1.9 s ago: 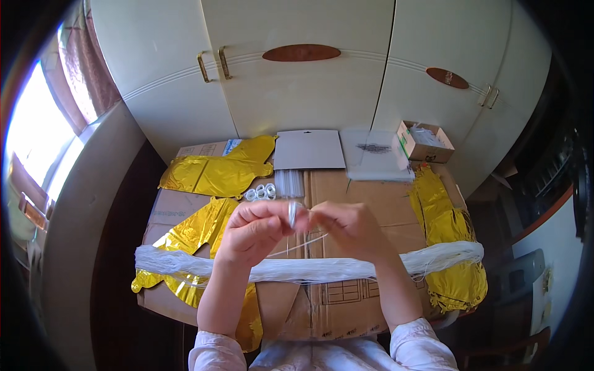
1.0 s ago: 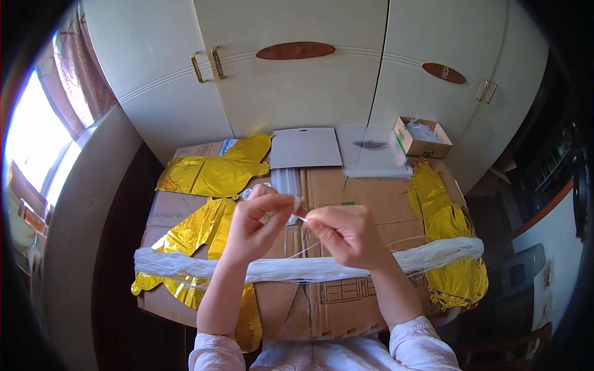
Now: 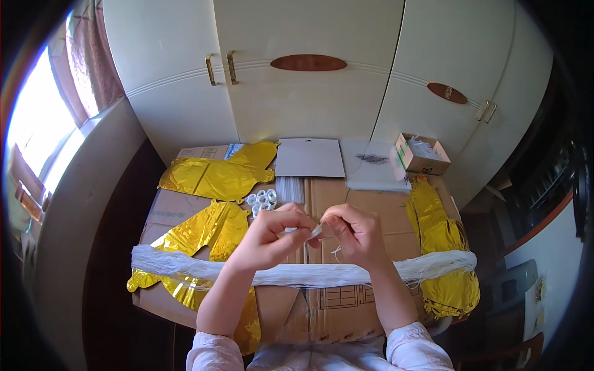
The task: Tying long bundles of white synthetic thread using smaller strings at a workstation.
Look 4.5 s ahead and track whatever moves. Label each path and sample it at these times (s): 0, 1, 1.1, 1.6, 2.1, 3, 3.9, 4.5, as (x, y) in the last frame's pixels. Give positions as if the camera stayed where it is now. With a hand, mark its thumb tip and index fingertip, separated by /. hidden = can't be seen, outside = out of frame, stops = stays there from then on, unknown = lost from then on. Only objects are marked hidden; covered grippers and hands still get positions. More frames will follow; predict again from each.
white string coil: (314, 231) (316, 218) (313, 217) (314, 202) (313, 212) (319, 207) (313, 229) (311, 227)
left hand: (307, 233)/(315, 235) (301, 227)/(311, 215) (301, 231)/(307, 221) (306, 218)/(318, 199) (308, 225)/(322, 211) (312, 219)/(318, 206) (312, 238)/(312, 229) (310, 234)/(311, 226)
right hand: (326, 217)/(325, 218) (324, 229)/(327, 225) (324, 227)/(326, 225) (319, 218)/(320, 214) (327, 216)/(325, 212) (321, 216)/(330, 216) (317, 229)/(319, 220) (311, 229)/(317, 221)

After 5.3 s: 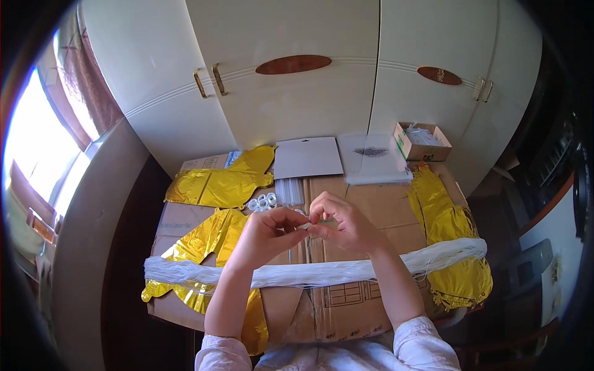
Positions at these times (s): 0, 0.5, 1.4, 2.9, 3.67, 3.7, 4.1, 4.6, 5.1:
white string coil: (305, 227) (300, 224) (305, 209) (287, 206) (259, 210) (259, 210) (261, 213) hidden hidden
left hand: (307, 234)/(306, 225) (301, 227)/(299, 221) (287, 200)/(298, 199) (288, 210)/(289, 208) (257, 209)/(256, 210) (257, 209)/(256, 210) (261, 210)/(262, 205) (270, 204)/(270, 196) (266, 202)/(265, 196)
right hand: (310, 230)/(315, 222) (307, 226)/(313, 218) (314, 204)/(315, 204) (306, 213)/(309, 208) (301, 222)/(302, 212) (301, 222)/(303, 212) (303, 220)/(307, 212) (291, 265)/(290, 263) (285, 269)/(287, 267)

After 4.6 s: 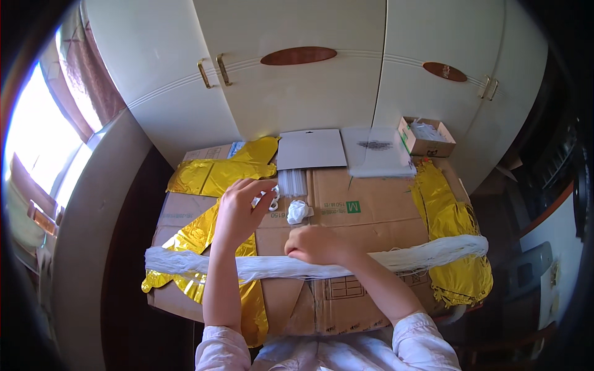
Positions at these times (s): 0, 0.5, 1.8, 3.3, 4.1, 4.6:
thin white string: hidden hidden (289, 252) (285, 254) (316, 254) (311, 247)
left hand: (272, 194)/(273, 185) (268, 192)/(268, 185) (283, 199)/(283, 191) (283, 266)/(277, 261) (286, 270)/(284, 273) (308, 252)/(305, 248)
right hand: (292, 256)/(291, 255) (286, 260)/(288, 258) (292, 258)/(289, 250) (293, 251)/(293, 243) (346, 251)/(331, 230) (315, 258)/(316, 262)

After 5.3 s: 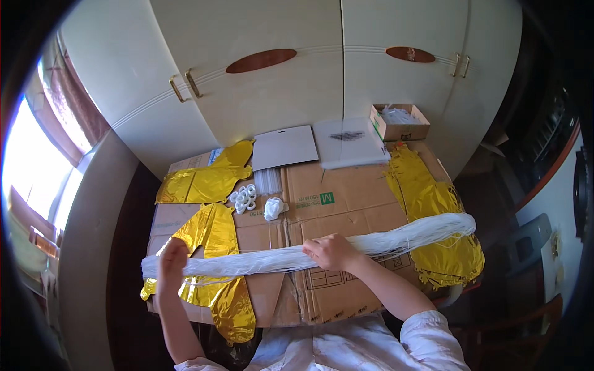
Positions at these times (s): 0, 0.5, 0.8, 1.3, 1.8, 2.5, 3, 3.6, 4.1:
thin white string: (187, 259) (72, 230) (110, 233) (241, 257) (323, 211) (299, 193) (273, 187) (283, 192) (287, 192)
left hand: (184, 247)/(185, 249) (62, 228)/(64, 224) (95, 227)/(96, 229) (235, 266)/(232, 259) (214, 267)/(212, 260) (296, 203)/(297, 200) (212, 177)/(222, 179) (220, 201)/(219, 225) (244, 196)/(242, 213)
right hand: (306, 252)/(309, 250) (303, 252)/(307, 250) (303, 262)/(302, 245) (247, 259)/(254, 258) (362, 182)/(362, 199) (306, 180)/(305, 185) (294, 191)/(296, 209) (331, 170)/(328, 182) (332, 176)/(327, 184)

